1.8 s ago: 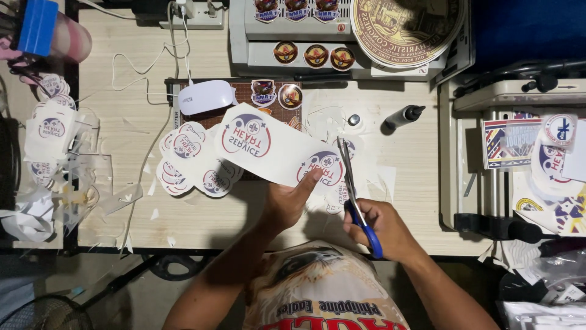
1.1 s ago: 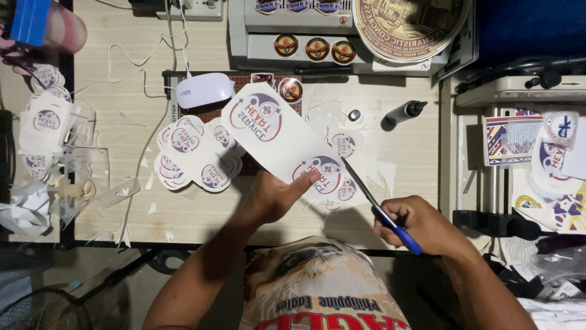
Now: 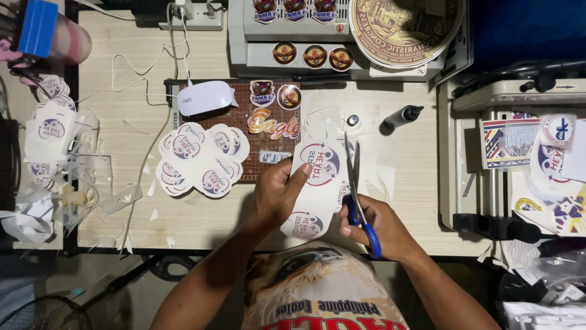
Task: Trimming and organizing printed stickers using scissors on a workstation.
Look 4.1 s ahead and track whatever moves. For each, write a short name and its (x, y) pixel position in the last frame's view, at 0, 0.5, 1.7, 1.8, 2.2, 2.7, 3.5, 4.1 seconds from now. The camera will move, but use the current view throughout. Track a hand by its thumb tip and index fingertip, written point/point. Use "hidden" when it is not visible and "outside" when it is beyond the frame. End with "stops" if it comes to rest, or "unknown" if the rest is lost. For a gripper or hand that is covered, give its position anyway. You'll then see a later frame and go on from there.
blue-handled scissors: (355, 198) (355, 199) (383, 204) (388, 205) (372, 174) (387, 165) (342, 196) (345, 194)
white two-logo sticker strip: (314, 192) (317, 190) (303, 203) (300, 205) (311, 229) (299, 178) (277, 152) (274, 150)
left hand: (309, 168)/(318, 173) (314, 172)/(319, 178) (312, 179)/(310, 188) (313, 182)/(309, 191) (333, 208)/(329, 213) (335, 210)/(337, 189) (320, 169)/(324, 163) (321, 169)/(324, 162)
right hand: (341, 231)/(343, 218) (339, 228)/(342, 220) (388, 237)/(392, 233) (391, 239)/(394, 231) (358, 209)/(361, 199) (354, 187)/(357, 189) (326, 228)/(327, 217) (330, 223)/(335, 221)

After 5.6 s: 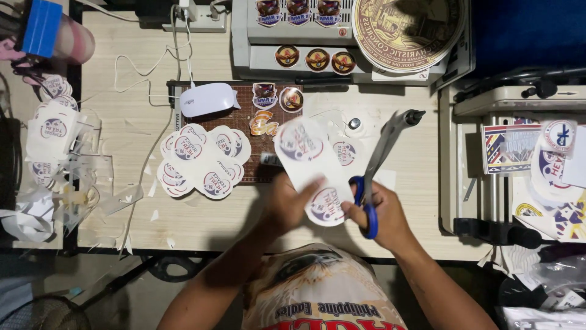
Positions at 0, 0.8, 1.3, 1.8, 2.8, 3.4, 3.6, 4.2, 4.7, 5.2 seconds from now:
blue-handled scissors: (370, 177) (353, 195) (360, 197) (377, 203) (374, 199) (375, 199) (377, 198) (364, 190) (379, 176) (380, 177)
white two-logo sticker strip: (313, 172) (317, 193) (309, 197) (301, 204) (303, 223) (303, 224) (302, 225) (210, 169) (196, 162) (196, 162)
left hand: (324, 185)/(328, 178) (317, 179)/(321, 188) (313, 182)/(316, 188) (311, 189)/(306, 194) (318, 208)/(306, 216) (319, 209)/(306, 217) (319, 208)/(304, 218) (207, 158)/(207, 156) (252, 171)/(241, 158) (341, 207)/(348, 195)
right hand: (344, 206)/(348, 200) (339, 227)/(341, 216) (357, 229)/(361, 226) (381, 233)/(389, 231) (388, 237)/(388, 221) (391, 234)/(393, 221) (389, 231)/(395, 219) (358, 216)/(368, 213) (367, 194)/(375, 195) (366, 193)/(374, 197)

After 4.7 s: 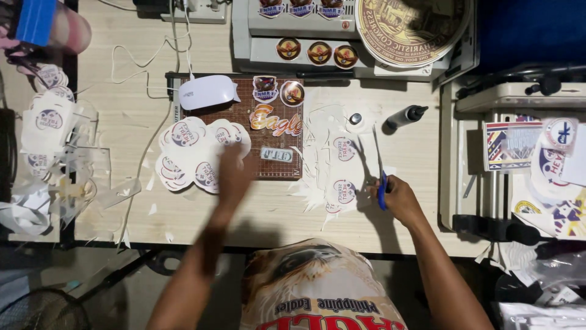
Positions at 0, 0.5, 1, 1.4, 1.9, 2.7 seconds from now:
white two-logo sticker strip: (344, 171) (352, 167) (354, 170) (357, 170) (369, 165) (325, 171)
left hand: (253, 165)/(242, 152) (342, 202)/(349, 190) (340, 205)/(346, 194) (342, 199)/(342, 198) (352, 192)/(351, 187) (336, 186)/(337, 173)
right hand: (368, 189)/(376, 190) (367, 188)/(375, 192) (370, 187)/(378, 190) (369, 187)/(378, 192) (381, 178)/(374, 186) (353, 197)/(359, 185)

